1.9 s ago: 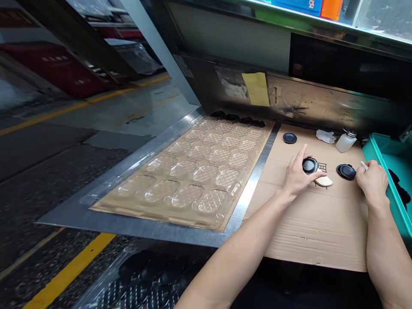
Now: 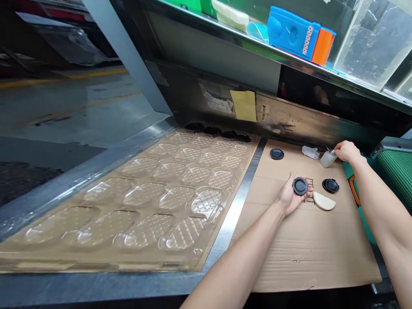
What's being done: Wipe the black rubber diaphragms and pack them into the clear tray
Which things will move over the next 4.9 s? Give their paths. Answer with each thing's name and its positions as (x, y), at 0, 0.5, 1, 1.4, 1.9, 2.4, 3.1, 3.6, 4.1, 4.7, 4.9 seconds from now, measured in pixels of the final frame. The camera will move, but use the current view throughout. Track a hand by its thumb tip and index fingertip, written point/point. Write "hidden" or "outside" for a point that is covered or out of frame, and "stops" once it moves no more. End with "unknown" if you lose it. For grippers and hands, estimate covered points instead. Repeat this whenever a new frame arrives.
white wiping cloth: (333, 152) (320, 179) hidden hidden hidden hidden (323, 179) (324, 180) (315, 184) (302, 183) (324, 182)
right hand: (337, 153)/(334, 151) (316, 176)/(315, 177) (300, 193)/(297, 195) (300, 194)/(295, 194) (300, 193)/(295, 195) (298, 194)/(294, 196) (320, 175)/(316, 175) (321, 175)/(317, 176) (315, 180)/(312, 177) (302, 185)/(297, 186) (321, 178)/(317, 177)

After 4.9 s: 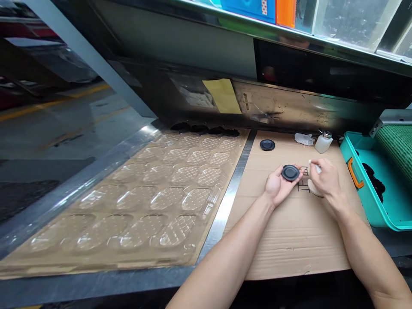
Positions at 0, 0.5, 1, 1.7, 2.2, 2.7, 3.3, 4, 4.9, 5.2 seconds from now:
black rubber diaphragm: (290, 173) (282, 169) (288, 170) (291, 175) (286, 169) (295, 180) (299, 186) stops
cream half-round sponge: (313, 188) (315, 186) (296, 163) (302, 165) (297, 168) stops
white wiping cloth: (315, 167) (330, 180) (343, 191) (343, 191) (340, 197) (307, 174) hidden hidden (306, 179) (313, 175)
left hand: (284, 165)/(294, 163) (271, 164)/(285, 160) (286, 165)/(297, 159) (285, 167)/(295, 163) (278, 162)/(293, 162) (290, 167)/(306, 178) (297, 167)/(305, 187) (296, 169)/(306, 187) (291, 171)/(305, 182) (293, 170)/(304, 185)
right hand: (313, 165)/(310, 163) (313, 193)/(314, 182) (289, 172)/(290, 164) (294, 171)/(294, 166) (328, 184)/(330, 188) (306, 174)/(302, 174) (302, 178)/(303, 183) (304, 178)/(303, 183) (301, 177)/(298, 178) (300, 178)/(298, 180)

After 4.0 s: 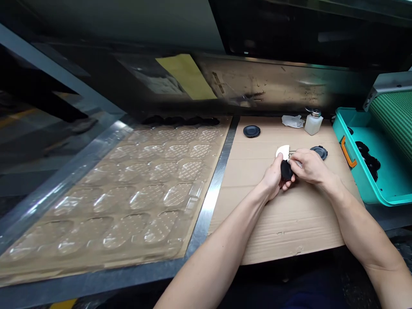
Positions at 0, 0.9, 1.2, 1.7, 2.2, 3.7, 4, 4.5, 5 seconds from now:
black rubber diaphragm: (286, 170) (283, 168) (285, 170) (279, 158) (273, 157) (250, 159) stops
black rubber diaphragm: (319, 153) (319, 153) (319, 153) (319, 153) (319, 153) (326, 153) (287, 152) (279, 152) (273, 152)
white wiping cloth: hidden (292, 162) (299, 158) (311, 150) hidden (350, 136) (329, 139) (325, 110) (323, 102)
left hand: (282, 153)/(294, 171) (277, 155)/(292, 166) (279, 155)/(291, 169) (293, 166)/(272, 138) (289, 162)/(266, 138) (327, 160)/(320, 149) (296, 148)/(287, 152) (272, 145)/(285, 142) (272, 143)/(284, 138)
right hand: (291, 162)/(291, 167) (288, 161)/(285, 163) (288, 162)/(286, 164) (306, 147)/(305, 152) (295, 164)/(292, 166) (344, 132)/(339, 132) (325, 136)/(319, 135) (325, 112)/(324, 112) (320, 103)/(322, 102)

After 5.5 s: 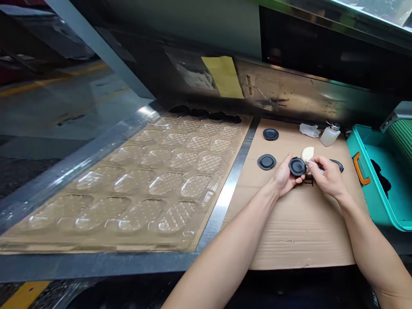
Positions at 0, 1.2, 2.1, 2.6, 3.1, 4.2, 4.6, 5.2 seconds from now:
black rubber diaphragm: (297, 167) (293, 165) (295, 167) (295, 166) (295, 166) (296, 166) (300, 176) (301, 176)
white wiping cloth: (310, 166) (296, 174) (304, 170) (327, 159) (301, 173) (321, 163) (312, 169) hidden
left hand: (293, 153)/(305, 163) (290, 156)/(298, 158) (292, 156)/(301, 158) (290, 155)/(302, 157) (290, 155)/(303, 158) (290, 150)/(305, 159) (296, 156)/(307, 170) (300, 161)/(307, 169)
right hand: (310, 163)/(308, 165) (296, 176)/(291, 176) (303, 170)/(297, 170) (321, 156)/(317, 154) (300, 176)/(295, 176) (312, 162)/(311, 155) (305, 169)/(302, 169) (305, 170)/(303, 172)

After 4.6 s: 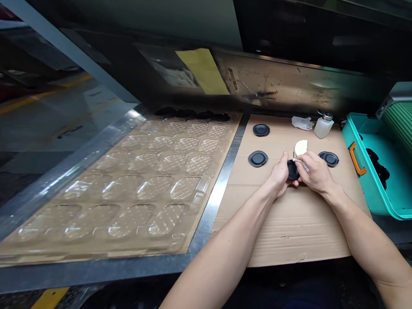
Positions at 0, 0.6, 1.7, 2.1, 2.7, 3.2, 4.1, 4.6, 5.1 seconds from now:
black rubber diaphragm: (292, 170) (294, 171) (295, 170) (297, 172) (292, 160) (282, 154) (279, 153) (284, 156) (290, 158)
cream half-round sponge: (301, 148) (301, 148) (301, 148) (301, 148) (301, 148) (301, 148) (281, 158) (287, 153) (301, 157)
white wiping cloth: (300, 162) hidden hidden hidden (343, 151) (350, 172) stops
left hand: (288, 150)/(299, 164) (292, 155)/(300, 163) (293, 155)/(299, 165) (295, 153)/(303, 167) (310, 167)/(290, 136) (279, 142)/(283, 140) (274, 144)/(287, 142) (281, 148)/(295, 144) (283, 149)/(293, 150)
right hand: (297, 163)/(294, 163) (297, 164)/(296, 166) (298, 164)/(296, 166) (300, 164)/(297, 166) (343, 150)/(342, 150) (314, 150)/(318, 140) (281, 167)/(280, 157) (285, 163)/(282, 154) (295, 165)/(303, 147)

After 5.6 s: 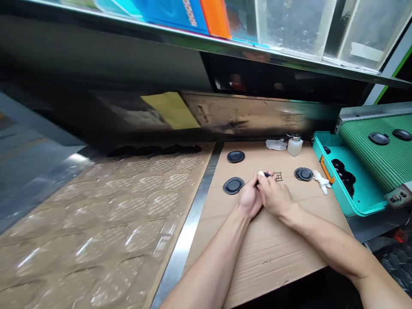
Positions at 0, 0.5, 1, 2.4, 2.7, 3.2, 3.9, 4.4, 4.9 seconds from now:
black rubber diaphragm: (265, 177) (265, 180) (268, 179) (228, 178) (231, 184) (238, 184) stops
black rubber diaphragm: (379, 137) (379, 137) (379, 137) (379, 137) (379, 137) (379, 137) (309, 146) (267, 177) (265, 177)
cream half-round sponge: (261, 174) (271, 175) (282, 171) (276, 179) (274, 180) (273, 180) (274, 181) (282, 170) (276, 172)
left hand: (259, 172)/(269, 169) (262, 172)/(271, 171) (279, 186)/(267, 165) (240, 180)/(234, 172) (243, 178)/(239, 177) (316, 143)/(310, 139) (312, 144)/(302, 143) (262, 172)/(266, 170) (261, 172)/(266, 168)
right hand: (264, 180)/(263, 170) (272, 177)/(275, 170) (280, 174)/(282, 166) (276, 180)/(277, 176) (276, 181)/(277, 176) (275, 181)/(276, 178) (273, 187)/(273, 181) (279, 172)/(279, 165) (273, 176)/(275, 166)

